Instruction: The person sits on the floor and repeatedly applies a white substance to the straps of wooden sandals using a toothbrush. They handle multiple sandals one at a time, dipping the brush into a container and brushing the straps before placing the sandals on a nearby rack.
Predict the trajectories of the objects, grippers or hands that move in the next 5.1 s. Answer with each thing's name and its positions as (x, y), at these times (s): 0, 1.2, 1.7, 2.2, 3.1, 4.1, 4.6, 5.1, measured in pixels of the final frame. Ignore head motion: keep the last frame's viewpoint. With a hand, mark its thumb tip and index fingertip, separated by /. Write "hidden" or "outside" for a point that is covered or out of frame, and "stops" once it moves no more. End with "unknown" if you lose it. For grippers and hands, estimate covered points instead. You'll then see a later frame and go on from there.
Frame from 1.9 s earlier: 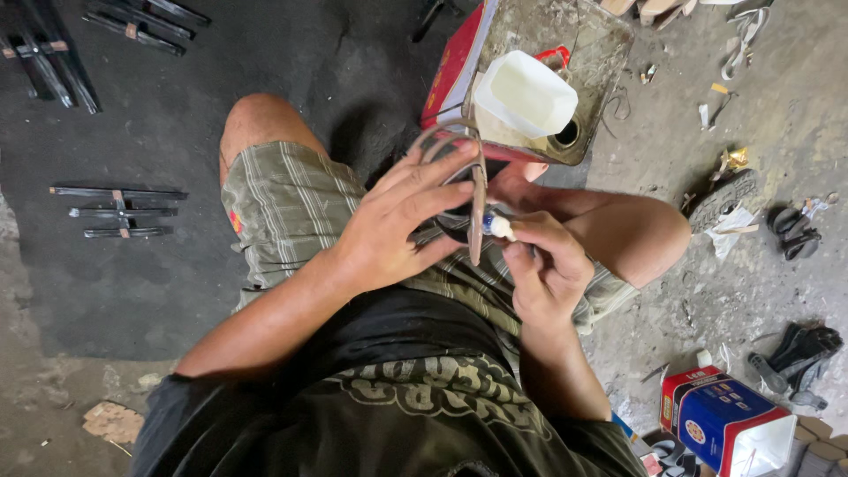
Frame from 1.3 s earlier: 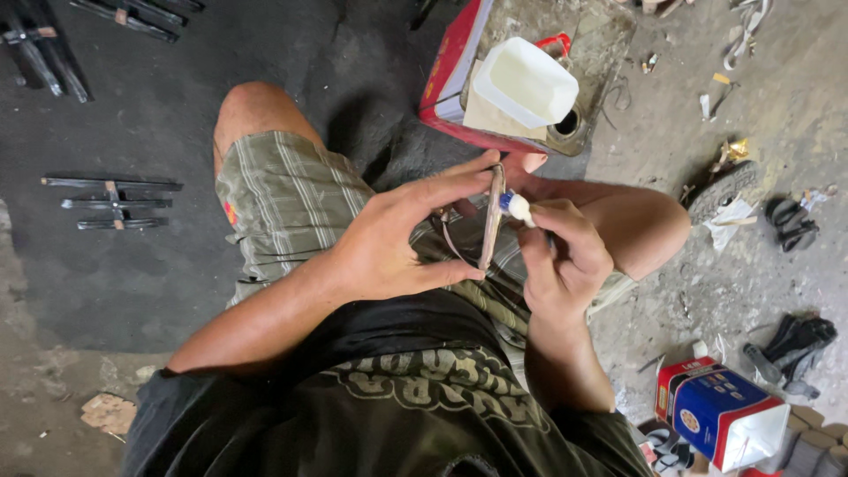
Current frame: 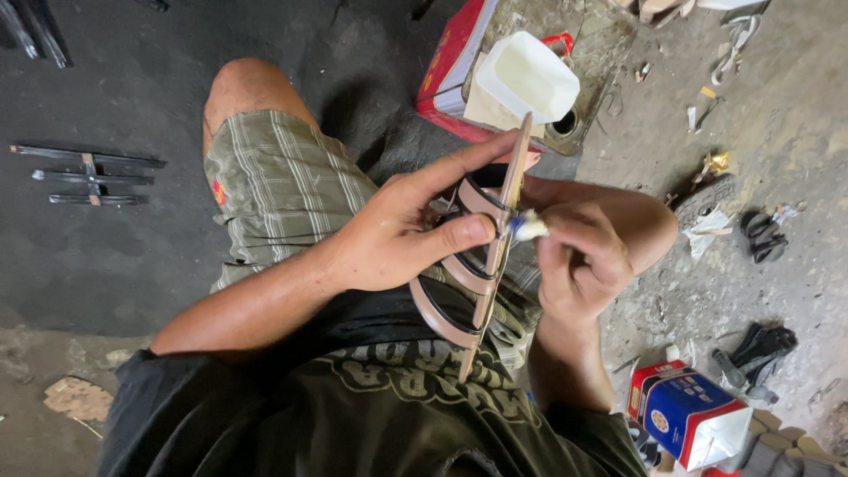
white and blue toothbrush: (538, 229) (518, 202) (567, 93) (606, 146) (515, 231) (532, 216) (527, 267) (531, 181)
tan strappy sandal: (490, 252) (450, 256) (424, 198) (416, 184) (476, 222) (486, 235) (479, 196) (475, 238)
left hand: (488, 230)/(507, 135) (438, 181)/(477, 147) (390, 157)/(420, 119) (391, 149)/(391, 105) (471, 222)/(460, 123) (482, 236)/(476, 135) (475, 217)/(449, 104) (456, 237)/(466, 134)
right hand: (546, 228)/(555, 221) (525, 210)/(525, 191) (565, 95)/(564, 77) (581, 135)/(574, 124) (521, 230)/(525, 222) (536, 224)/(545, 210) (528, 265)/(535, 251) (539, 191)/(544, 174)

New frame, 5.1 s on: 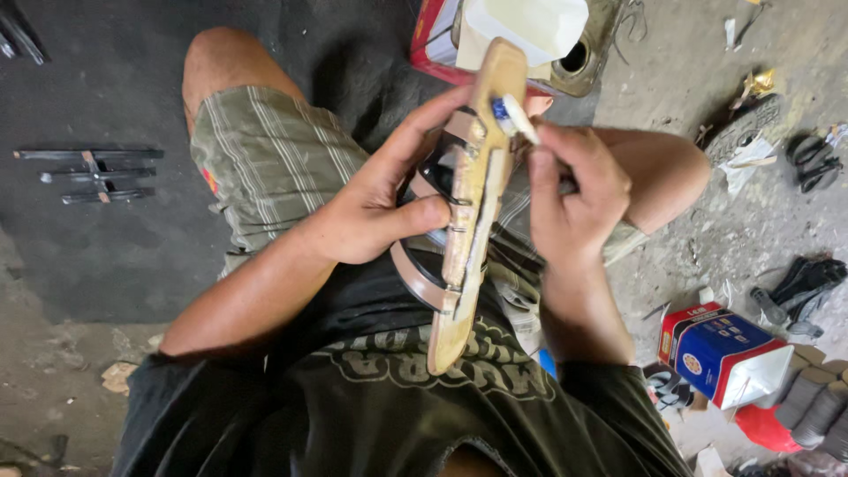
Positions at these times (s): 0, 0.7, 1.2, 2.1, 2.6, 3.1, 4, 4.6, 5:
white and blue toothbrush: (533, 135) (548, 198) (567, 48) (508, 155) (505, 185) (525, 158) (515, 193) (515, 223) (559, 204)
tan strappy sandal: (469, 209) (489, 67) (420, 73) (443, 68) (442, 78) (469, 93) (452, 78) (436, 75) (469, 64)
left hand: (446, 212)/(451, 90) (395, 106)/(421, 105) (391, 123)/(423, 104) (426, 123)/(452, 130) (431, 132)/(456, 133) (455, 157)/(476, 153) (445, 153)/(466, 148) (422, 121)/(446, 118) (475, 188)/(479, 149)
right hand: (543, 146)/(547, 126) (496, 209)/(492, 167) (569, 60)/(571, 38) (510, 162)/(517, 146) (512, 182)/(517, 170) (530, 163)/(536, 150) (521, 199)/(527, 184) (516, 221)/(525, 206) (515, 145)/(549, 144)

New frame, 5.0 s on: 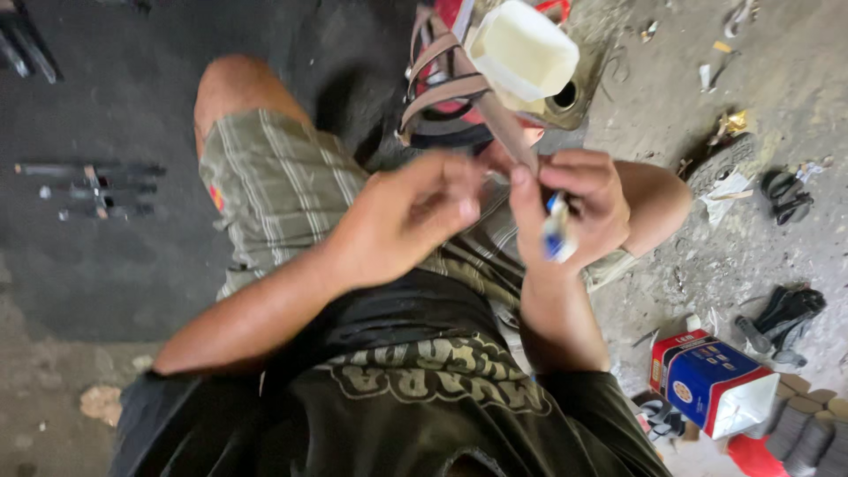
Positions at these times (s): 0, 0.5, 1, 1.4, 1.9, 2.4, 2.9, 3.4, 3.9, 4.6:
white and blue toothbrush: (556, 225) (579, 65) (594, 70) (512, 207) (506, 218) (531, 176) (547, 178) (549, 174) (537, 202) (537, 207)
tan strappy sandal: (474, 95) (457, 111) (418, 121) (457, 137) (468, 142) (490, 173) (487, 204) (484, 222) (482, 224) (483, 217)
left hand: (479, 208)/(483, 173) (453, 155)/(430, 72) (418, 165)/(395, 119) (446, 193)/(441, 183) (446, 192)/(469, 180) (476, 223)/(488, 159) (487, 236)/(490, 137) (489, 216)/(496, 101) (485, 197)/(489, 95) (482, 199)/(479, 105)
right hand: (516, 170)/(547, 170) (582, 79)/(587, 58) (567, 65)/(567, 56) (518, 221)/(519, 203) (504, 226)/(512, 213) (534, 195)/(541, 180) (545, 187)/(553, 172) (551, 178)/(562, 165) (542, 202)/(552, 190) (539, 204)/(551, 195)

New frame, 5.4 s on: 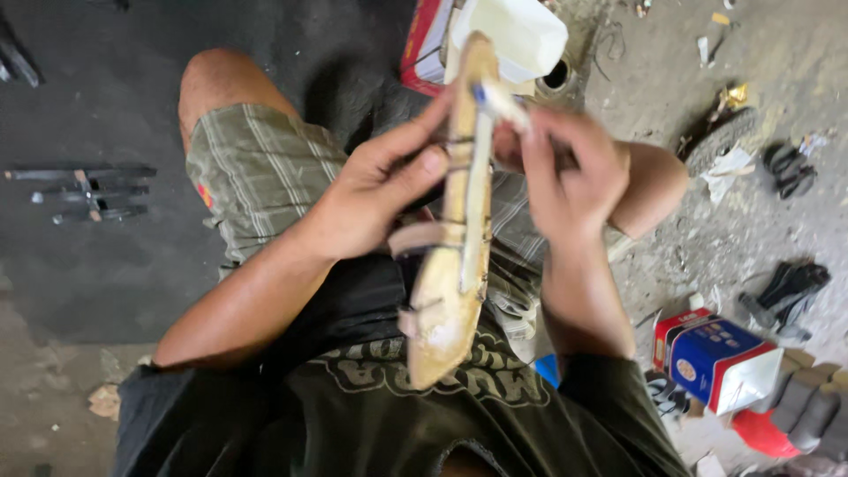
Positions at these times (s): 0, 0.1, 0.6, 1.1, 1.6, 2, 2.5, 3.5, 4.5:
white and blue toothbrush: (522, 122) (543, 46) (579, 44) (512, 201) (517, 205) (523, 212) (523, 240) (608, 220) (745, 59)
tan strappy sandal: (453, 219) (438, 210) (436, 215) (447, 151) (451, 158) (454, 156) (454, 158) (453, 152) (554, 125)
left hand: (441, 157)/(456, 80) (400, 133)/(427, 89) (384, 178)/(422, 124) (454, 215)/(397, 48) (457, 215)/(400, 47) (472, 214)/(402, 28) (459, 206)/(392, 36) (436, 170)/(381, 40) (444, 143)/(505, 22)
right hand: (532, 125)/(536, 112) (550, 56)/(548, 35) (557, 32)/(547, 18) (520, 203)/(525, 192) (521, 210)/(526, 200) (529, 211)/(536, 201) (527, 234)/(534, 220) (597, 229)/(596, 216) (608, 144)/(650, 99)

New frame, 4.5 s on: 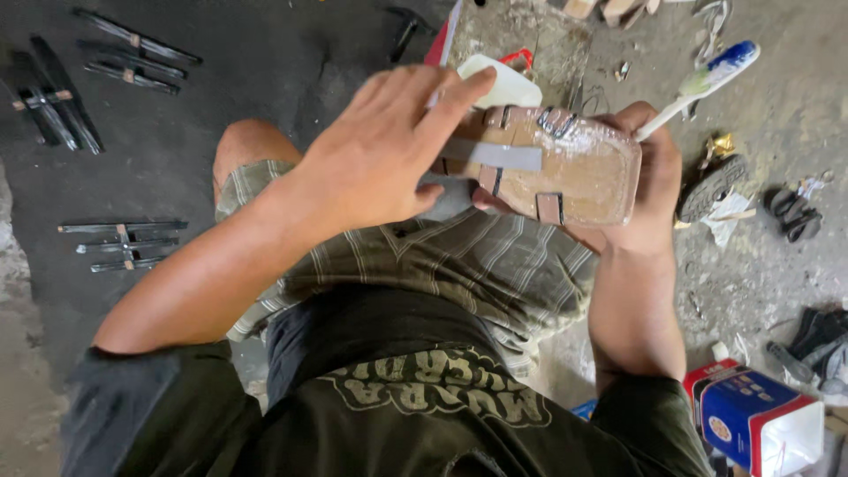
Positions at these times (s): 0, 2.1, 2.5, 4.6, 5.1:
white and blue toothbrush: (681, 102) (700, 33) (584, 80) (533, 81) (537, 51)
left hand: (435, 181)/(472, 80) (814, 13)/outside (494, 57)/outside unknown
right hand: (578, 177)/(611, 139) outside/(679, 4) (596, 53)/(565, 63) (497, 62)/(517, 62) (490, 68)/(516, 69)

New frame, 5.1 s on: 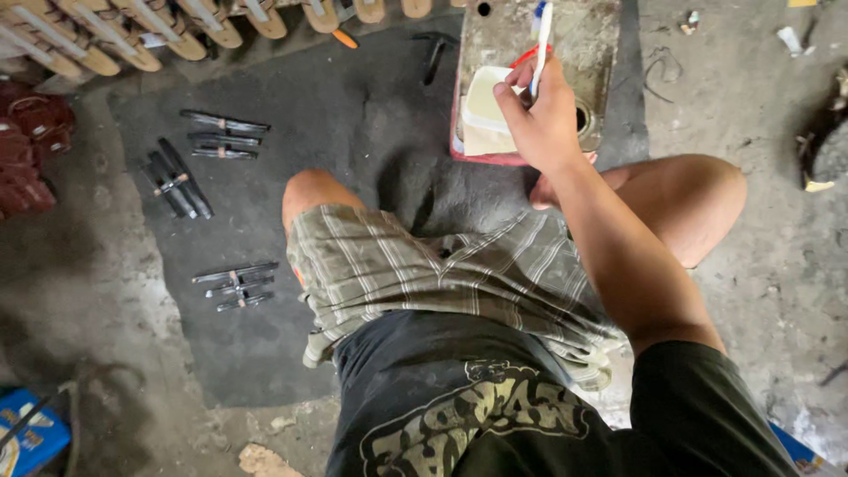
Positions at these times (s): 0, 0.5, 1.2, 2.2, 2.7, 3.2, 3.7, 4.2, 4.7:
white and blue toothbrush: (542, 50) (547, 53) (496, 40) (431, 131) (440, 144) (519, 88) (552, 65) (550, 75) (495, 129)
tan strappy sandal: hidden hidden hidden hidden hidden hidden (467, 69) (461, 46) (406, 115)
right hand: (497, 79)/(523, 74) (500, 73)/(526, 66) (497, 77)/(488, 54) (417, 138)/(421, 133) (422, 145)/(426, 140) (477, 115)/(488, 108) (504, 148)/(484, 92) (475, 159)/(507, 107) (465, 213)/(488, 158)

